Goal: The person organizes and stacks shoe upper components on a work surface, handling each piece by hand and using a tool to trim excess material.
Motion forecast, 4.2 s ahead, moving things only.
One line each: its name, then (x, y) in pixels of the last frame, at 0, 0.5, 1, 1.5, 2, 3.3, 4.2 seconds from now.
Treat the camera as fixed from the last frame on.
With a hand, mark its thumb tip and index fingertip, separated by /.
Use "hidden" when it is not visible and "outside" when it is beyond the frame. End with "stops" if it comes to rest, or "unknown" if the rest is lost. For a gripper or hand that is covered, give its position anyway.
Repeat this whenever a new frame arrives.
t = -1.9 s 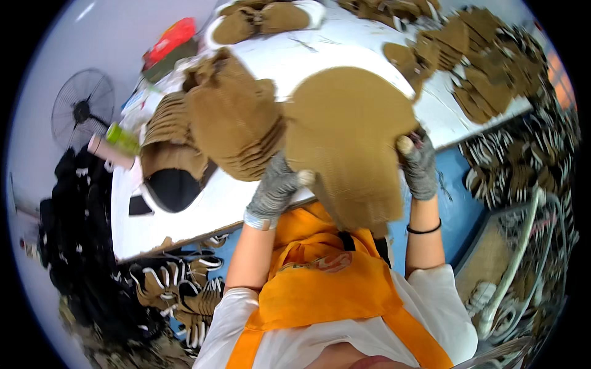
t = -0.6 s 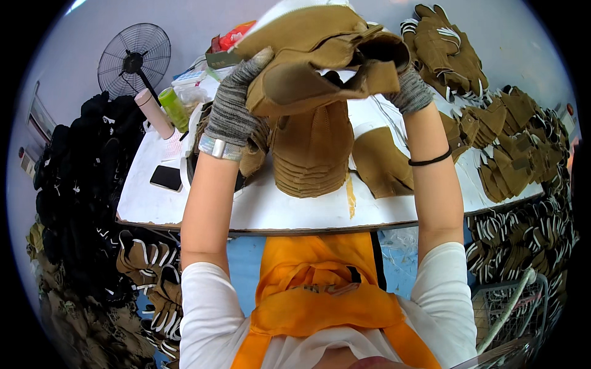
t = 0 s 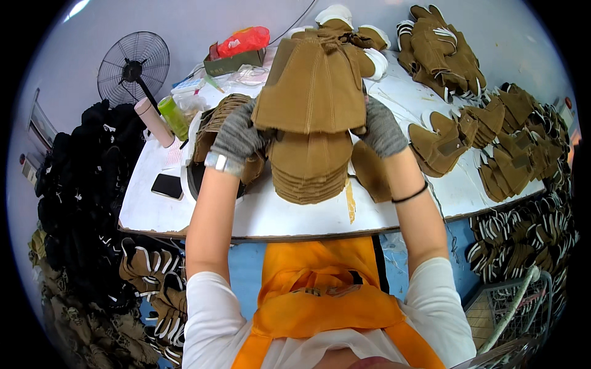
brown suede shoe upper: (312, 85) (321, 113) (333, 114) (336, 122) (361, 113) (322, 106) (328, 103)
brown suede shoe upper: (369, 172) (369, 172) (369, 172) (369, 172) (369, 172) (369, 172) (401, 165)
pink thread snips: hidden (367, 112) hidden hidden hidden (431, 204) (419, 186)
left hand: (275, 122)/(276, 97) (274, 118)/(271, 98) (335, 91)/(319, 65) (344, 121)/(334, 93) (354, 131)/(347, 92) (334, 127)/(304, 85) (365, 192)/(364, 188)
right hand: (355, 97)/(347, 96) (356, 107)/(357, 92) (362, 79)/(367, 85) (338, 76)/(335, 77) (370, 91)/(359, 85) (421, 195)/(427, 192) (410, 185)/(416, 185)

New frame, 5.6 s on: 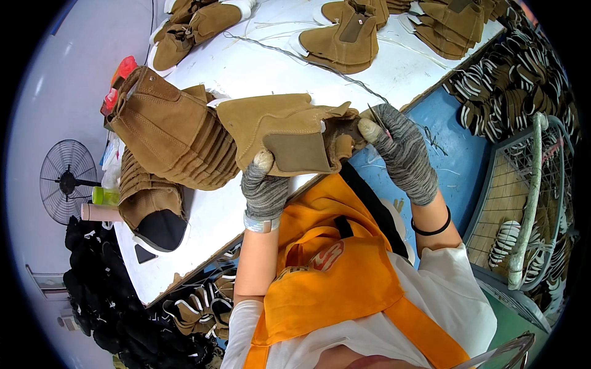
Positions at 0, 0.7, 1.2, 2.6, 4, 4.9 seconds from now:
brown suede shoe upper: (286, 134) (283, 131) (289, 124) (297, 92) (297, 101) (301, 110)
pink thread snips: (380, 123) (397, 107) (387, 130) (396, 107) (351, 155) (361, 152)
left hand: (264, 159)/(265, 124) (265, 160)/(259, 126) (283, 158)/(270, 130) (232, 115)/(261, 89) (328, 134)/(322, 126) (313, 131)/(310, 113)
right hand: (359, 126)/(361, 124) (384, 111)/(370, 125) (362, 134)/(356, 142) (373, 106)/(364, 92) (359, 145)/(355, 132) (360, 140)/(346, 130)

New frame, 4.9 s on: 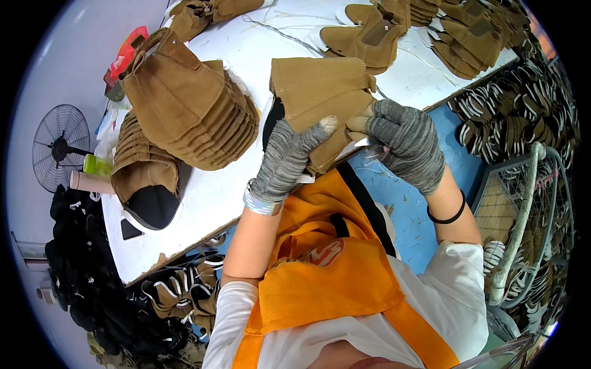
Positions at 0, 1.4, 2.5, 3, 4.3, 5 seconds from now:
brown suede shoe upper: (319, 101) (319, 95) (342, 120) (338, 116) (321, 134) (321, 105)
left hand: (334, 122)/(330, 105) (321, 116)/(320, 100) (322, 147)/(332, 122) (328, 150)/(315, 114) (222, 129)/(246, 105) (316, 150)/(308, 105)
right hand: (375, 138)/(363, 127) (404, 118)/(399, 119) (392, 133)/(390, 118) (349, 171)/(371, 127) (376, 190)/(390, 176) (358, 168)/(390, 126)

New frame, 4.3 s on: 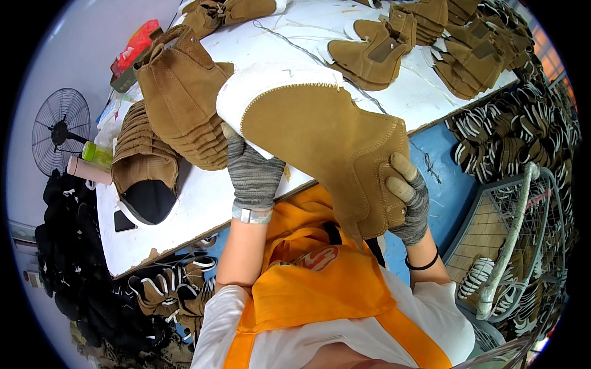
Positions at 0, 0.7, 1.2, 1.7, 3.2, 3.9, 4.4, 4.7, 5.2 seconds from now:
brown suede shoe upper: (323, 143) (325, 116) (329, 129) (175, 34) (188, 88) (156, 133) (151, 150) (152, 148) (164, 61)
stack of brown shoe uppers: (192, 111) (192, 111) (192, 111) (192, 111) (181, 120) (183, 126) (189, 135) (189, 133) (206, 107)
pink thread snips: hidden hidden (397, 108) (257, 39) hidden hidden (280, 131) (286, 122) (305, 125)
left hand: (228, 130)/(253, 110) (319, 157)/(313, 114) (274, 163)/(274, 90) (147, 81)/(138, 65) (154, 57)/(162, 45) (103, 193)/(108, 162) (108, 220)/(96, 199) (116, 210)/(103, 194) (110, 70)/(122, 52)
right hand: (371, 200)/(385, 186) (355, 178)/(388, 140) (390, 111)/(360, 100) (222, 11)/(226, 15) (180, 26)/(176, 23) (280, 115)/(275, 120) (265, 133)/(272, 135) (272, 127)/(270, 127) (290, 118)/(293, 129)

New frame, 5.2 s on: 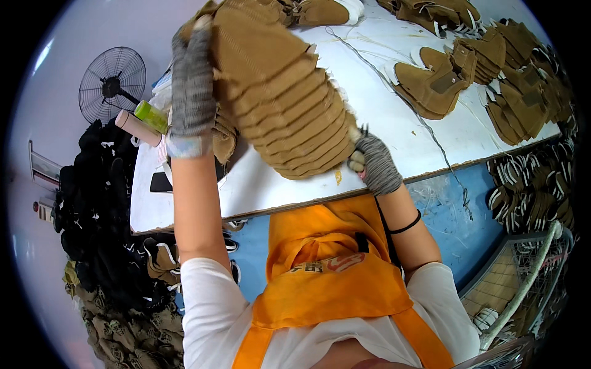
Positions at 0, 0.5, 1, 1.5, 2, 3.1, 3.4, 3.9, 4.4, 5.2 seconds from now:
brown suede shoe upper: (251, 44) (260, 39) (258, 36) (274, 78) (271, 78) (278, 74) (274, 75) (271, 76) (271, 77) hidden
stack of brown shoe uppers: (282, 97) (293, 101) (310, 90) (329, 119) (316, 116) (320, 112) (317, 114) (320, 113) (331, 112) (328, 116)
pink thread snips: (364, 137) (363, 161) (362, 159) (362, 156) (361, 152) (352, 143) (335, 127) (330, 122) hidden hidden
left hand: (198, 37)/(209, 24) (232, 22)/(229, 17) (226, 47)/(231, 34) (254, 94)/(270, 91) (256, 99)/(271, 90) (269, 97)/(270, 87) (267, 100)/(268, 88) (267, 98)/(265, 87) (269, 100)/(265, 89) (257, 102)/(265, 90)
right hand: (353, 127)/(352, 137) (346, 152)/(342, 147) (350, 162)/(363, 137) (311, 184)/(322, 153) (345, 160)/(326, 127) (328, 168)/(313, 116) (317, 154)/(305, 103) (309, 149)/(312, 109) (281, 123)/(277, 76) (302, 173)/(305, 144)

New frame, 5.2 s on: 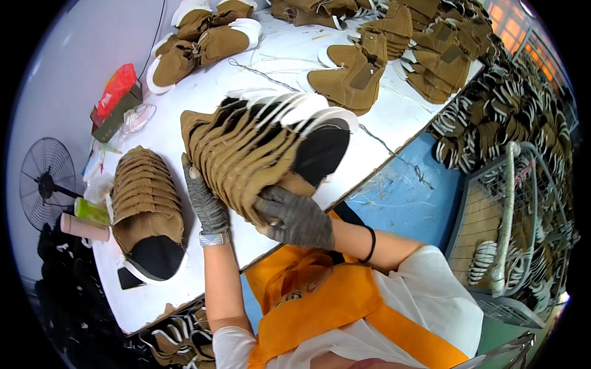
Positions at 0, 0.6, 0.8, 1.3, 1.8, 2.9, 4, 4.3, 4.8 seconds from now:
stack of brown shoe uppers: (263, 157) (251, 140) (249, 142) (250, 135) (250, 135) (250, 135) (245, 155) stops
stack of brown shoe uppers with black toe lining: (148, 214) (148, 214) (148, 214) (148, 214) (153, 209) (178, 212) stops
long grey cord: (369, 134) (369, 134) (369, 134) (359, 122) (412, 69) (361, 205) (315, 207) stops
left hand: (189, 168)/(191, 150) (191, 166)/(202, 150) (192, 169)/(198, 155) (94, 211)/(88, 201) (121, 202)/(115, 197) (122, 116)/(125, 102) (164, 111)/(172, 124) stops
right hand: (260, 224)/(252, 196) (392, 128)/(387, 116) (383, 121)/(380, 110) (376, 131)/(376, 127) (457, 200)/(451, 205) (459, 247)/(462, 256) (399, 94)/(401, 89) (391, 89)/(392, 82) (392, 87)/(392, 82)

